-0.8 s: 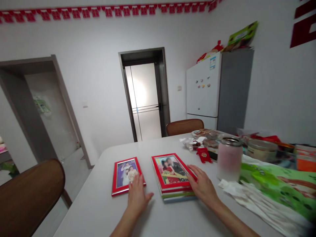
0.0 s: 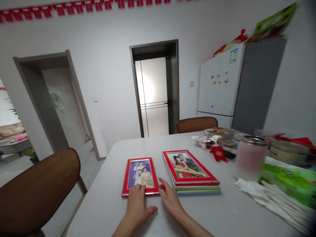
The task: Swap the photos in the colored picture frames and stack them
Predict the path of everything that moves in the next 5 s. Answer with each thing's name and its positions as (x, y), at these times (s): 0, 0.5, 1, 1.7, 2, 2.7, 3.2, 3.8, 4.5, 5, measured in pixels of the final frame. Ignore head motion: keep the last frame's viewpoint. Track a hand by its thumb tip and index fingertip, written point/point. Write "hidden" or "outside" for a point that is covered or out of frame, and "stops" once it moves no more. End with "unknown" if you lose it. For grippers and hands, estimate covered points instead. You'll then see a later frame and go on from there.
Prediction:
red picture frame (purple wedding portrait): (140, 176) (140, 190) (140, 210) (145, 214) (146, 216) (146, 215) (148, 214) (150, 220) (153, 214) (153, 206)
brown backing board with metal clips: hidden hidden (138, 207) (141, 207) (146, 209) (142, 214) (145, 213) (140, 207) (109, 224) (92, 224)
purple wedding photo with cream back: (140, 174) hidden hidden hidden hidden hidden hidden hidden (153, 211) (142, 194)
right hand: (161, 189)/(157, 178) (169, 194)/(165, 183) (150, 226)/(146, 208) (146, 232)/(142, 233) (133, 207)/(132, 212) (144, 190)/(141, 185) (157, 201)/(153, 201) (151, 212)/(147, 200) (169, 204)/(165, 188) (160, 196)/(163, 178)

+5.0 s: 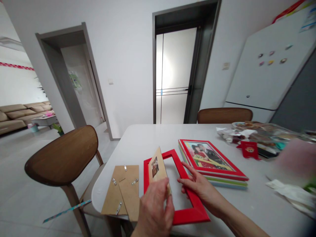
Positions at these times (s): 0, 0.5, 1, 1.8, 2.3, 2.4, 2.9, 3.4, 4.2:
brown backing board with metal clips: (122, 190) (122, 190) (122, 190) (122, 190) (122, 190) (122, 190) (126, 190) (127, 188) (167, 182)
purple wedding photo with cream back: (159, 172) (139, 187) (142, 187) (175, 185) (170, 186) (169, 185) (168, 188) (169, 187) hidden
left hand: (166, 196)/(168, 179) (123, 203)/(121, 192) (140, 210)/(141, 189) (152, 196)/(146, 179) (158, 217)/(159, 198) (159, 216)/(160, 199) (122, 221)/(124, 194) (123, 214)/(119, 195) (160, 206)/(164, 200)
right hand: (180, 177)/(181, 162) (186, 186)/(182, 174) (156, 185)/(154, 172) (180, 176)/(173, 165) (178, 174)/(170, 168) (177, 173)/(169, 168) (164, 178)/(162, 171) (135, 211)/(131, 189) (183, 204)/(174, 190)

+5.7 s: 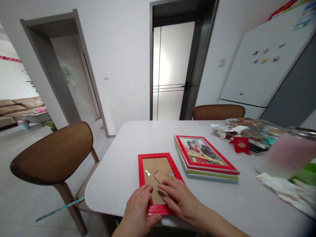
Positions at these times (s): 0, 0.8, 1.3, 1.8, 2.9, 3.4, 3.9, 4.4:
red picture frame (purple wedding portrait): (160, 182) (161, 184) (161, 185) (175, 156) (178, 147) (145, 141) (144, 137) (144, 137)
brown backing board with metal clips: (159, 179) (160, 183) (161, 184) (173, 150) hidden hidden hidden hidden
purple wedding photo with cream back: hidden hidden hidden hidden (180, 144) (146, 138) (146, 134) (146, 134)
red picture frame (couple in red and black): (202, 153) (202, 153) (202, 153) (202, 153) (178, 162) (146, 154) hidden hidden
stack of green and blue picture frames: (212, 176) (212, 176) (212, 176) (212, 176) (184, 167) (148, 157) (151, 159) (151, 159)
left hand: (158, 219)/(155, 206) (156, 223)/(154, 208) (164, 226)/(161, 205) (179, 180)/(173, 180) (166, 162)/(163, 149) (134, 149)/(132, 147) (156, 136)/(141, 117) (135, 130)/(148, 148)
right hand: (165, 198)/(157, 192) (154, 164)/(152, 164) (158, 155)/(157, 159) (169, 172)/(159, 168) (194, 152)/(186, 150) (160, 143)/(158, 141) (155, 136)/(160, 115) (163, 130)/(159, 150)

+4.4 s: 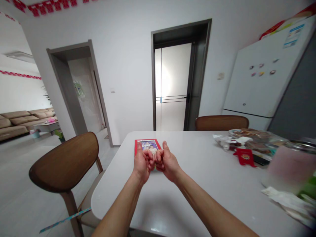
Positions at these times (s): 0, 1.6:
red picture frame (purple wedding portrait): (148, 148) (166, 204)
left hand: (139, 141)/(151, 158) (179, 234)/(188, 221)
right hand: (164, 141)/(160, 159) (179, 190)/(173, 177)

